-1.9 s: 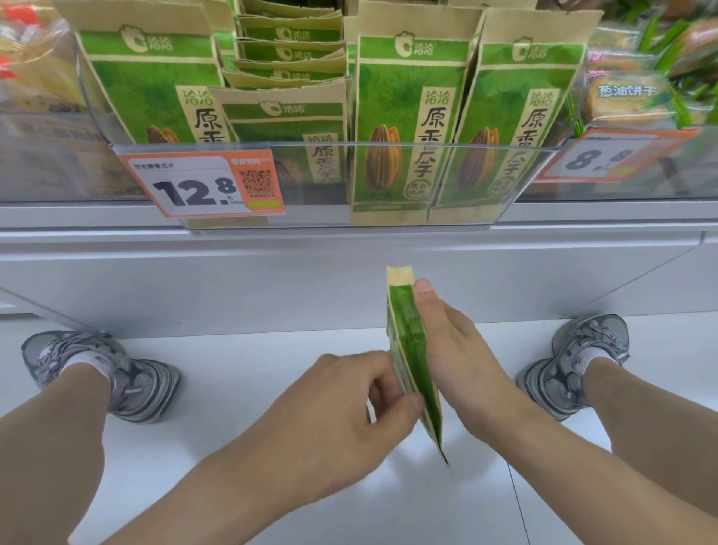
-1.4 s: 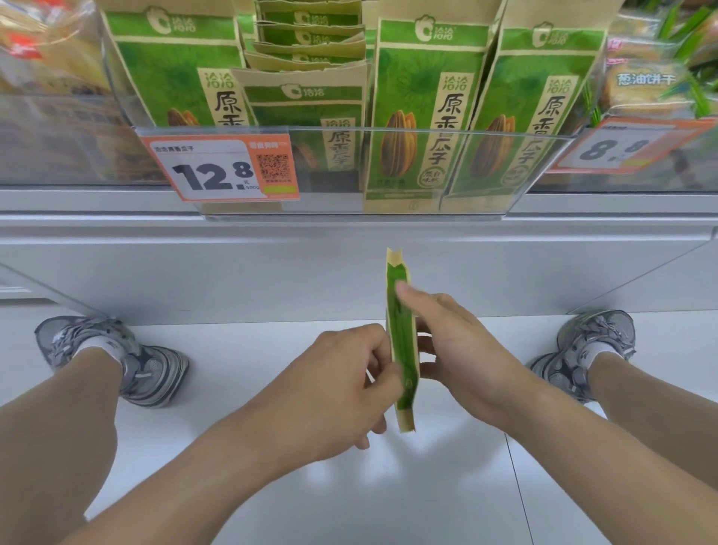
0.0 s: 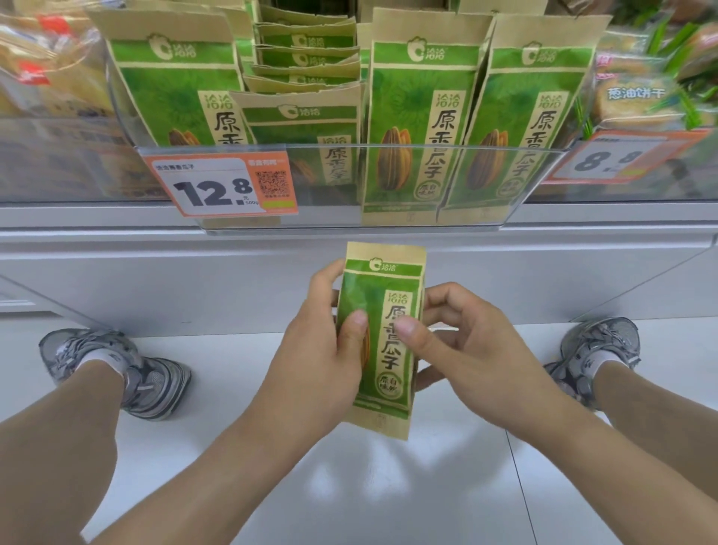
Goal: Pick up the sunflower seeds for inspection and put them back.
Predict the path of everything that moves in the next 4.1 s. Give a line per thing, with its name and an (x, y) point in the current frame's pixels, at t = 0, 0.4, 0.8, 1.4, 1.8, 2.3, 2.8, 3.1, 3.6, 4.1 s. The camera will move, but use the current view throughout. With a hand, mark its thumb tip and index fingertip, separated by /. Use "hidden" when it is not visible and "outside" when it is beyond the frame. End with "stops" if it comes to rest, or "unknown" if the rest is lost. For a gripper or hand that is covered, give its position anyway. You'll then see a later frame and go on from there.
green sunflower seed packet: (380, 337) (404, 373) (363, 336) (342, 327) (376, 325) (390, 339) (378, 329) (359, 340) (385, 370) (419, 266)
left hand: (364, 304)/(363, 255) (396, 301)/(435, 340) (346, 264)/(379, 291) (306, 264)/(368, 295) (367, 278)/(368, 278) (362, 294)/(375, 295) (353, 307)/(360, 303) (367, 288)/(328, 285) (407, 352)/(413, 355) (387, 211)/(365, 183)
right hand: (404, 322)/(405, 320) (411, 303)/(415, 349) (370, 354)/(375, 334) (379, 383)/(362, 325) (371, 384)/(396, 283) (404, 330)/(406, 325) (425, 402)/(407, 339) (398, 398)/(382, 343) (403, 354)/(434, 295) (457, 300)/(494, 283)

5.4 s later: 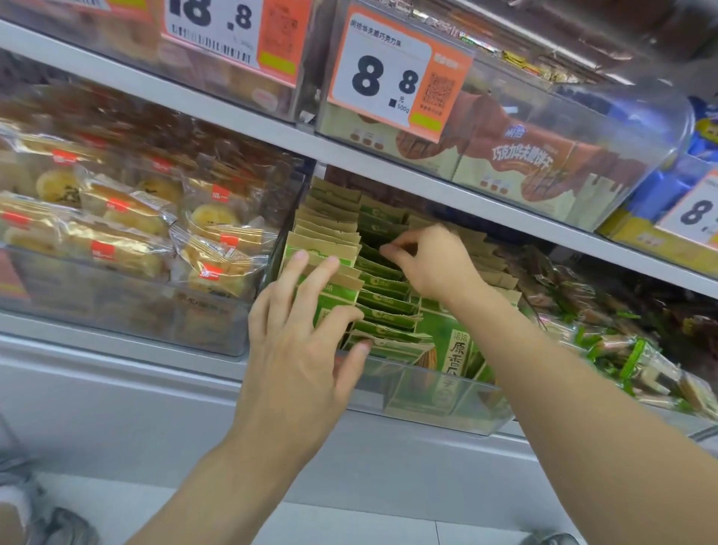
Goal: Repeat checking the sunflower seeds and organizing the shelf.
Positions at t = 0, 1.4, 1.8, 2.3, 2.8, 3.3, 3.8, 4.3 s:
green sunflower seed packet: (379, 233) (471, 400) outside (406, 535) (377, 508) (381, 530) outside outside
left hand: (362, 346)/(356, 327) (455, 415)/(457, 351) (385, 483)/(384, 514) (396, 506)/(395, 513) (365, 482)/(367, 484) (369, 501)/(363, 494) (385, 481)/(376, 516) (391, 484)/(390, 541)
right hand: (383, 244)/(386, 244) (635, 395)/(623, 391) (422, 470)/(402, 488) (423, 469)/(407, 484) outside/(404, 508) outside/(406, 467) (423, 504)/(410, 502) (419, 497)/(405, 538)

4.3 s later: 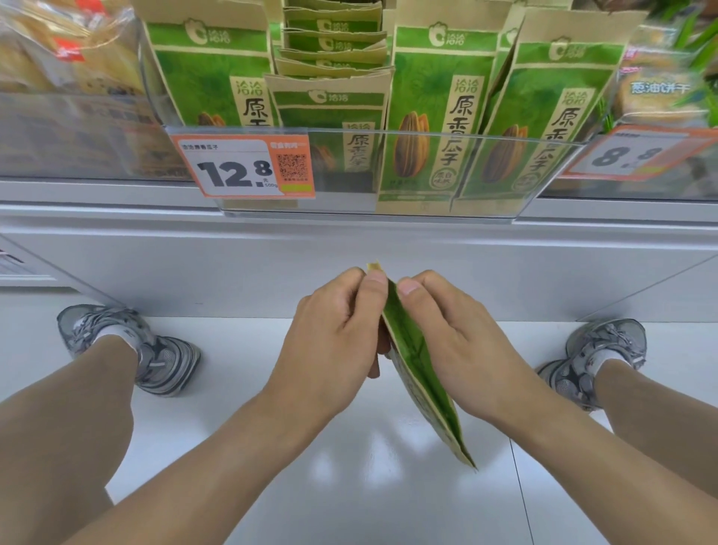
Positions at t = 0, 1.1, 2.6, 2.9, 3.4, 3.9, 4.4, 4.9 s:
green sunflower seed packet: (420, 365) (408, 296) (390, 358) (402, 365) (378, 332) (368, 326) (368, 325) (403, 338)
left hand: (376, 272)/(380, 321) (406, 348)/(396, 356) (409, 283)/(400, 248) (410, 283)/(426, 263) (376, 264)/(367, 232) (360, 256)/(354, 235) (334, 254)/(380, 277) (391, 289)/(402, 283)
right hand: (403, 278)/(396, 318) (408, 353)/(397, 266) (421, 283)/(404, 310) (434, 278)/(416, 311) (375, 352)/(381, 294) (378, 393)/(354, 287) (377, 403)/(363, 283) (427, 282)/(421, 290)

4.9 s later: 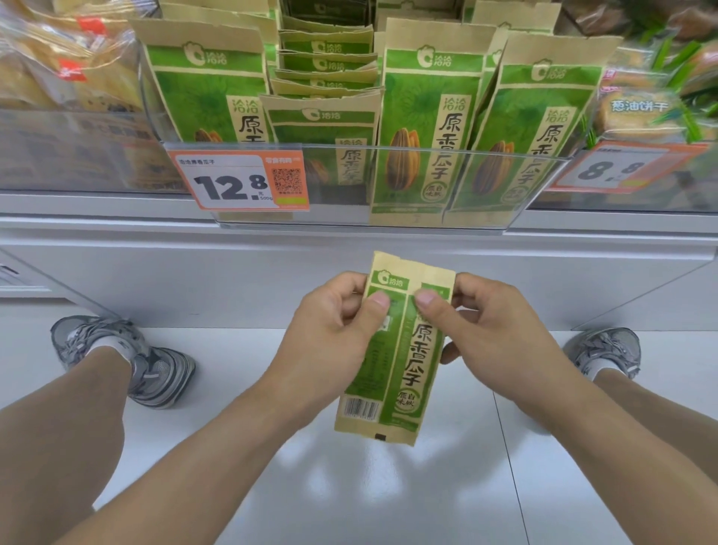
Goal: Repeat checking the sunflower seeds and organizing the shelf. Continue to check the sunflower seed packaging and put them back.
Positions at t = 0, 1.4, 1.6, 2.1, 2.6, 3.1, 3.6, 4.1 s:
green sunflower seed packet: (396, 348) (399, 322) (419, 272) outside outside outside outside outside
left hand: (384, 299)/(395, 294) (398, 338)/(398, 324) (417, 280)/(403, 245) (315, 129)/(283, 43) (297, 114)/(292, 84) (299, 112)/(293, 90) (298, 112)/(294, 90) (290, 105)/(289, 91)
right hand: (419, 292)/(414, 300) (404, 345)/(421, 272) (434, 312)/(440, 253) (520, 8)/outside outside outside outside outside

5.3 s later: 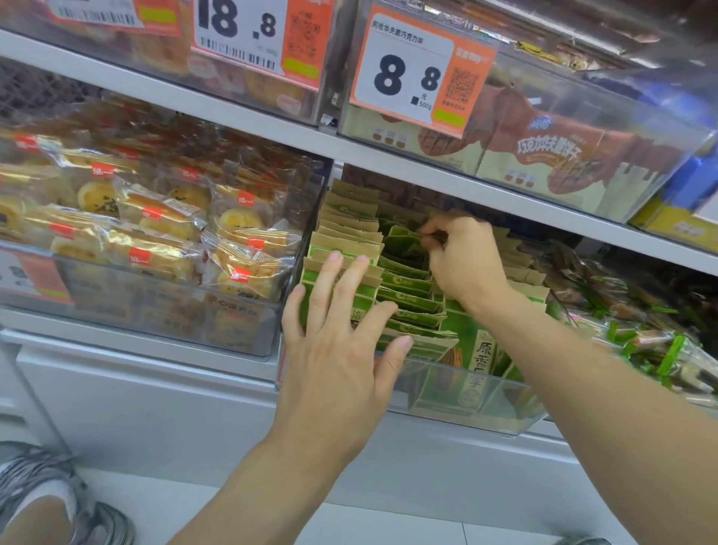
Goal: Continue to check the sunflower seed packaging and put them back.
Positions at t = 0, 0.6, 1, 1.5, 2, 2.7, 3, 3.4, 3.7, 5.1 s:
green sunflower seed packet: (401, 219) (401, 219) (401, 219) (401, 218) (404, 230) (458, 365) (503, 478) outside outside outside
right hand: (430, 237)/(417, 229) (427, 244)/(411, 231) (418, 240)/(402, 227) (406, 224)/(420, 199) (410, 234)/(413, 234) unknown

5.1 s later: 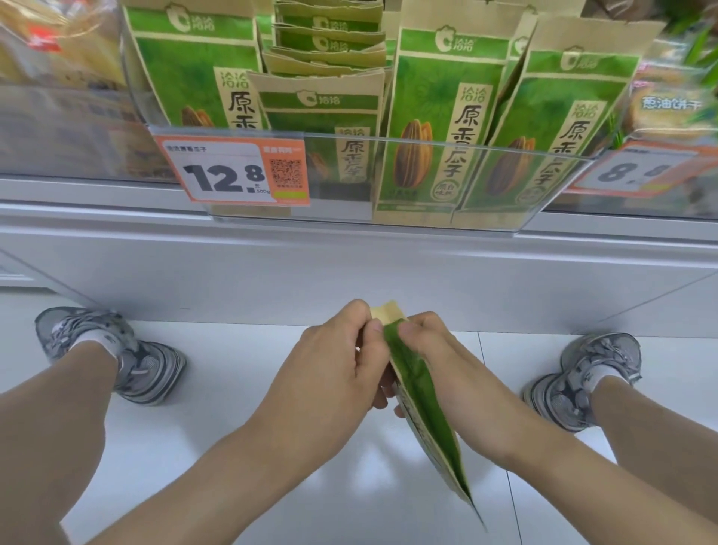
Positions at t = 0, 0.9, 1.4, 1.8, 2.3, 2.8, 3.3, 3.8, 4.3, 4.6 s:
green sunflower seed packet: (426, 405) (412, 378) (405, 338) (396, 321) (389, 326) (377, 382) (381, 407) (348, 365) (382, 305) (376, 310)
left hand: (378, 319)/(374, 353) (413, 357)/(401, 337) (399, 373)/(397, 398) (389, 355)/(385, 380) (374, 364)/(376, 360) (345, 289)/(330, 242) (386, 281)/(416, 339) (302, 256)/(342, 282) (377, 300)/(416, 284) (373, 314)/(412, 300)
right hand: (399, 322)/(390, 346) (406, 295)/(407, 309) (384, 347)/(404, 292) (418, 395)/(395, 294) (387, 359)/(410, 270) (408, 306)/(404, 340) (396, 313)/(405, 354) (348, 397)/(329, 326) (384, 363)/(383, 271) (388, 380)/(380, 276)

